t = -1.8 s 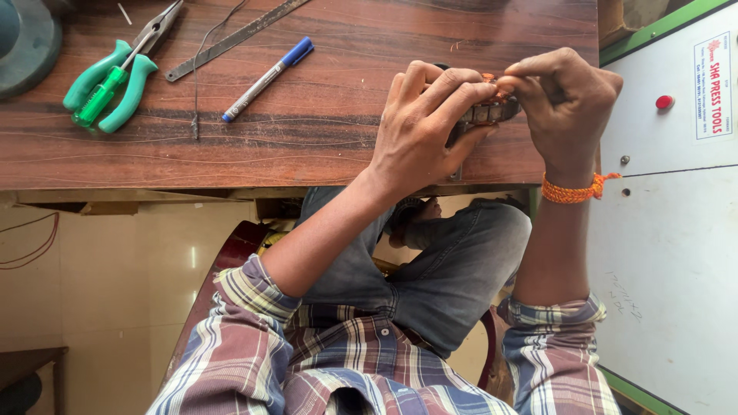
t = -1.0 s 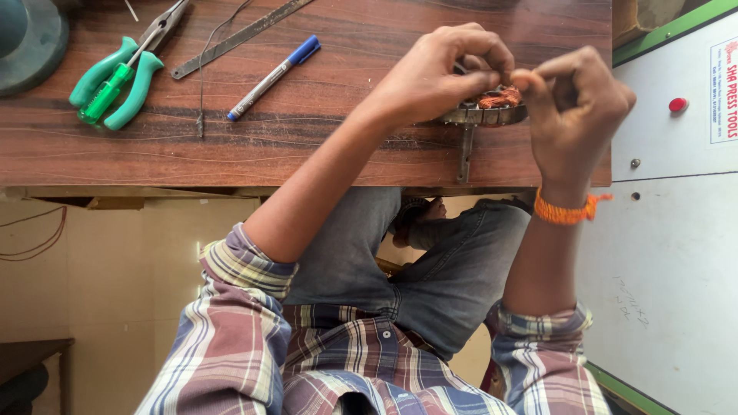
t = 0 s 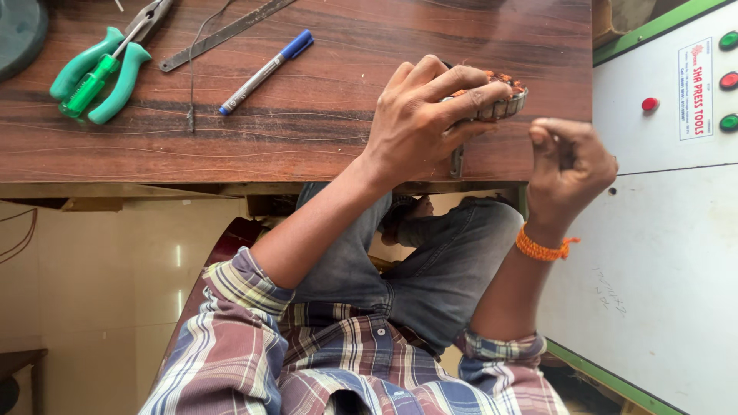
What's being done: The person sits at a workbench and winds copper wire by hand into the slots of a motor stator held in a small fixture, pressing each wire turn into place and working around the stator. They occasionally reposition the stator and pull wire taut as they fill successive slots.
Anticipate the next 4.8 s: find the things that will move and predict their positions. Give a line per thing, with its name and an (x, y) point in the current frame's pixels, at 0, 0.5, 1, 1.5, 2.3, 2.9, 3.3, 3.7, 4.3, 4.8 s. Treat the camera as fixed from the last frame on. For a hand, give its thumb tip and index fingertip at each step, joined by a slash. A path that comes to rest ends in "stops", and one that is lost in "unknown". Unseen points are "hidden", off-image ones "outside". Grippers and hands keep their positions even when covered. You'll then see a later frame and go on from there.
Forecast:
thin copper wire strand: (488, 99) (504, 77) (490, 96) (478, 113) (531, 111) (512, 81) (503, 74) (501, 74) (487, 94) (476, 110)
left hand: (492, 126)/(506, 86) (493, 127)/(496, 80) (497, 79)/(499, 59) (468, 86)/(484, 77) (488, 126)/(499, 83) (492, 124)/(498, 86) (490, 123)/(498, 84) (491, 123)/(495, 80) (499, 77)/(499, 54) (480, 89)/(492, 75)
right hand: (532, 122)/(543, 127) (515, 74)/(524, 74) (506, 54)/(529, 60) (477, 130)/(487, 134) (545, 107)/(555, 107) (524, 77)/(532, 81) (515, 66)/(521, 69) (502, 53)/(511, 52) (498, 47)/(516, 49) (476, 119)/(486, 127)

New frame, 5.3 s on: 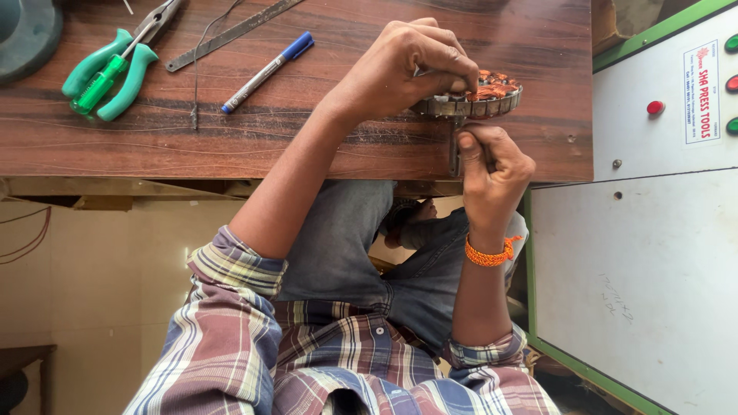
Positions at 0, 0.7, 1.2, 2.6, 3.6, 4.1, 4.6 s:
thin copper wire strand: (468, 118) (523, 114) (497, 75) hidden hidden (503, 84) (509, 91)
left hand: (460, 89)/(473, 76) (481, 126)/(490, 80) (489, 126)/(496, 81) (500, 83)/(510, 67) (469, 124)/(492, 81) (475, 124)/(494, 78) (481, 124)/(497, 79)
right hand: (462, 132)/(464, 137) (539, 109)/(550, 112) (509, 68)/(515, 71) (518, 62)/(535, 77) (514, 131)/(519, 130) (506, 85)/(520, 86) (513, 92)/(530, 100)

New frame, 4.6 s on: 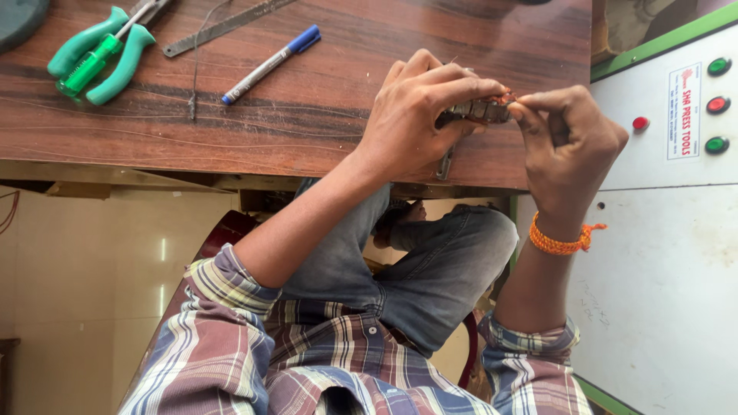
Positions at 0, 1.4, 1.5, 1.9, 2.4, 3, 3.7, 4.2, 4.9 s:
thin copper wire strand: (510, 98) (468, 113) (468, 117) (479, 111) (494, 104) (515, 93) (509, 85) hidden hidden
left hand: (481, 129)/(500, 86) (467, 88)/(484, 76) (465, 89)/(482, 77) (497, 136)/(516, 89) (491, 127)/(506, 87) (493, 129)/(499, 85) (506, 132)/(504, 88) (500, 77)/(506, 63) (485, 86)/(500, 81)
right hand: (514, 100)/(529, 109) (467, 126)/(476, 133) (464, 132)/(468, 141) (508, 145)/(508, 148) (554, 117)/(553, 127) (527, 87)/(536, 93) (510, 59)/(516, 66) (504, 60)/(524, 74) (473, 148)/(473, 155)

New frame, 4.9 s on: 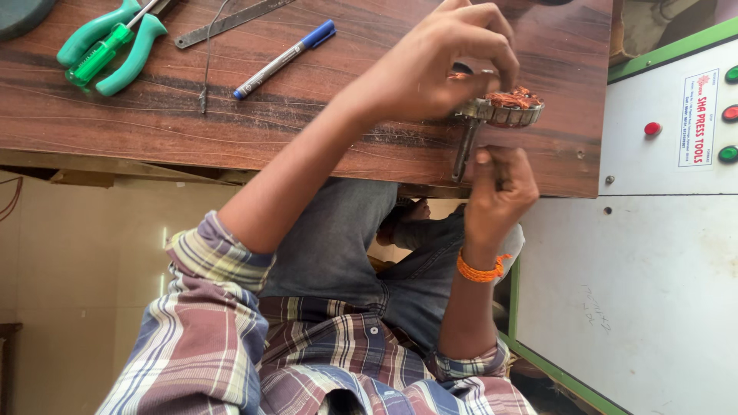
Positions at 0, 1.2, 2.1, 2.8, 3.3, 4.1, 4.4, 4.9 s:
thin copper wire strand: hidden (514, 83) (485, 118) (512, 103) (532, 92) (526, 95) (495, 122) (511, 107)
left hand: (499, 86)/(515, 81) (522, 123)/(511, 78) (489, 93)/(503, 82) (505, 133)/(527, 92) (508, 132)/(527, 86) (519, 84)/(527, 77) (485, 98)/(501, 88) (505, 137)/(537, 91)
right hand: (482, 148)/(482, 155) (527, 76)/(533, 70) (486, 131)/(497, 138) (534, 138)/(537, 141) (535, 89)/(546, 103) (533, 90)/(548, 96) (497, 136)/(507, 141) (513, 158)/(515, 166)

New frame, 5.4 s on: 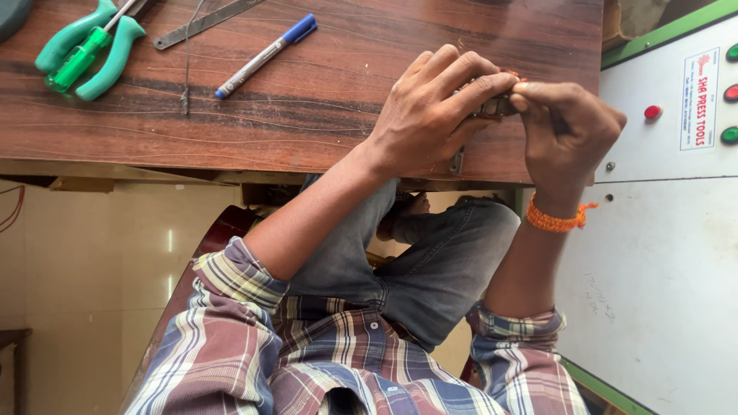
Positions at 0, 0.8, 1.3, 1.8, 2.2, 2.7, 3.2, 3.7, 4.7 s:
motor stator with copper windings and shaft: (482, 99) (481, 102) (474, 97) (487, 99) (484, 97) (486, 100) (478, 102) (471, 85) hidden
thin copper wire strand: (518, 81) (490, 102) (473, 114) (498, 92) (517, 75) (512, 65) hidden hidden hidden
left hand: (490, 123)/(509, 74) (510, 69)/(507, 51) (470, 79)/(488, 69) (500, 121)/(509, 75) (494, 125)/(507, 77) (506, 124)/(502, 83) (488, 85)/(502, 70) (482, 68)/(493, 46) unknown
right hand: (518, 86)/(526, 90) (515, 46)/(528, 50) (473, 126)/(481, 137) (551, 127)/(558, 133) (521, 77)/(534, 85) (512, 39)/(532, 47) (509, 85)/(523, 92) (505, 121)/(532, 109) (336, 169)/(346, 148)

